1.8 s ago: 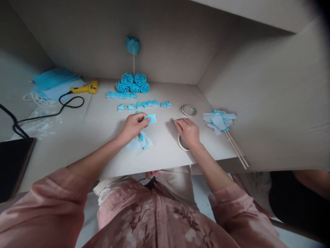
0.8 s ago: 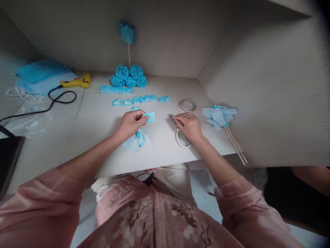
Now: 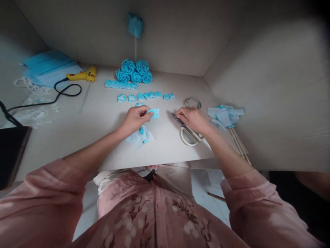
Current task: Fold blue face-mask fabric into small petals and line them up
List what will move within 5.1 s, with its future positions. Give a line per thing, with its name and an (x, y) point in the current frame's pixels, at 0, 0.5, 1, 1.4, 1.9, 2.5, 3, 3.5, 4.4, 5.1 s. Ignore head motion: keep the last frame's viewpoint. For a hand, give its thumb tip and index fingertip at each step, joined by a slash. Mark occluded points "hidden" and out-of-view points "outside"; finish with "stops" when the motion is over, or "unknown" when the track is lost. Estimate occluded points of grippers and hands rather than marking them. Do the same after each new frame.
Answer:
small white tape strip: hidden hidden (178, 115) (179, 117) (182, 115) (176, 110) (175, 121) (173, 123) (177, 119) (179, 117)
right hand: (178, 115)/(177, 116) (179, 113)/(177, 115) (179, 112)/(178, 114) (180, 113)/(179, 115) (183, 110)/(185, 115) (179, 104)/(179, 110) (177, 117)/(178, 121) (174, 121)/(174, 124) (181, 115)/(179, 119) (182, 114)/(182, 116)

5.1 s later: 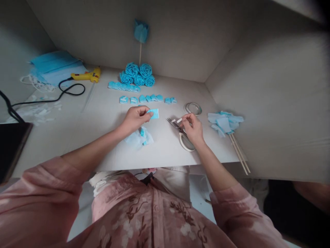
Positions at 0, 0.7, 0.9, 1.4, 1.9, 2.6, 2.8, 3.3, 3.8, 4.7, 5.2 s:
small white tape strip: (179, 121) (183, 118) (182, 119) (176, 133) (175, 130) (163, 116) (157, 114) (156, 113) (156, 113) (156, 115) hidden
right hand: (183, 118)/(183, 120) (188, 116)/(185, 118) (186, 117)/(185, 119) (178, 132)/(177, 134) (178, 127)/(177, 129) (164, 113)/(163, 115) (159, 114)/(159, 117) (158, 116)/(156, 119) (157, 117)/(156, 119) (155, 125)/(155, 103) (158, 115)/(154, 104)

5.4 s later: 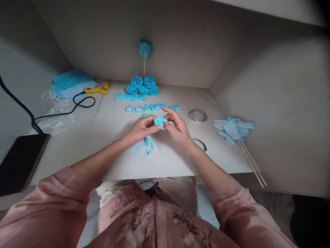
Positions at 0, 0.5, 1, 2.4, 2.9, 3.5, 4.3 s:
blue mask-fabric petal: (160, 123) (159, 119) (151, 112) (153, 115) stops
small white tape piece: hidden hidden hidden hidden (177, 130) (202, 109) (248, 80)
left hand: (162, 125)/(159, 127) (157, 120)/(152, 123) (151, 113)/(147, 119) (152, 117)/(150, 121) stops
right hand: (164, 122)/(161, 109) (163, 122)/(161, 107) (162, 116)/(159, 102) (180, 128)/(177, 129) (182, 127)/(178, 128) (202, 115)/(205, 110) (245, 73)/(227, 85)

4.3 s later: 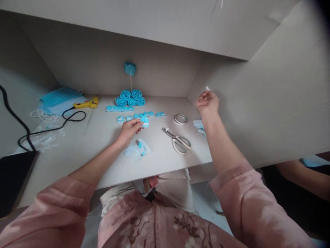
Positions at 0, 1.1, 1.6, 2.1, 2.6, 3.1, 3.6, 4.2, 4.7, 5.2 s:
blue mask-fabric petal: (144, 122) (144, 120) (146, 123) (144, 123) (145, 124) (146, 125) (144, 124) (143, 122) (183, 108) (185, 129)
small white tape piece: (208, 89) (174, 85) hidden hidden hidden hidden hidden hidden hidden hidden
left hand: (145, 122)/(142, 126) (143, 121)/(141, 126) (144, 121)/(144, 127) (146, 124)/(143, 129) (146, 125)/(143, 130) (148, 125)/(143, 131) (147, 125)/(144, 128) (145, 124)/(141, 128) (137, 115)/(139, 115) (142, 114)/(146, 117)
right hand: (205, 85)/(196, 93) (165, 106)/(164, 94) (149, 121)/(144, 106) (153, 117)/(153, 114) (150, 124)/(150, 124) (150, 124)/(150, 124) (150, 121)/(150, 108) (142, 120)/(139, 111) (186, 101)/(185, 96) (179, 124)/(178, 114)

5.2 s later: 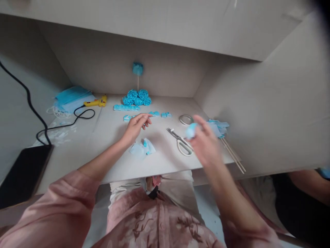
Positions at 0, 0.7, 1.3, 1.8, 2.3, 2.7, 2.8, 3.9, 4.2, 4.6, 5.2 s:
blue mask-fabric petal: (191, 131) (153, 124) (151, 116) (150, 124) (150, 128) (153, 122) (153, 121) (154, 125) (156, 127) (154, 122) (155, 125)
left hand: (148, 115)/(152, 117) (156, 123)/(151, 127) (153, 119)/(149, 122) (152, 120)/(149, 122) (152, 122)/(150, 124) (149, 115)/(151, 116) (149, 116)/(151, 117) (154, 126)/(150, 129) (155, 128)/(152, 130) (153, 122)/(152, 126) (154, 127)/(150, 129)
right hand: (185, 126)/(184, 116) (155, 117)/(153, 110) (159, 115)/(156, 109) (153, 125)/(151, 113) (153, 126)/(150, 114) (155, 120)/(154, 111) (155, 120)/(154, 111) (156, 119)/(154, 111) (161, 114)/(157, 109) (157, 119)/(155, 109) (158, 117)/(156, 108)

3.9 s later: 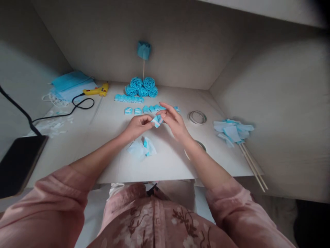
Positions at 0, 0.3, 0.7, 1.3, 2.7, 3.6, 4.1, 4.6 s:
blue mask-fabric petal: (157, 121) (160, 124) (158, 118) (158, 122) (158, 133) stops
white-handled scissors: (193, 146) (193, 146) (193, 146) (193, 146) (193, 146) (182, 138) (198, 137) (201, 140)
left hand: (156, 124)/(152, 127) (157, 126)/(153, 128) (155, 119)/(153, 124) (156, 125)/(152, 127) (138, 111)/(143, 112) (145, 114)/(149, 117) unknown
right hand: (159, 116)/(158, 105) (166, 110)/(163, 102) (160, 115)/(160, 102) (162, 114)/(161, 101) (182, 118)/(177, 113) (182, 143)/(177, 136) (194, 139)/(192, 133) (163, 133)/(162, 132)

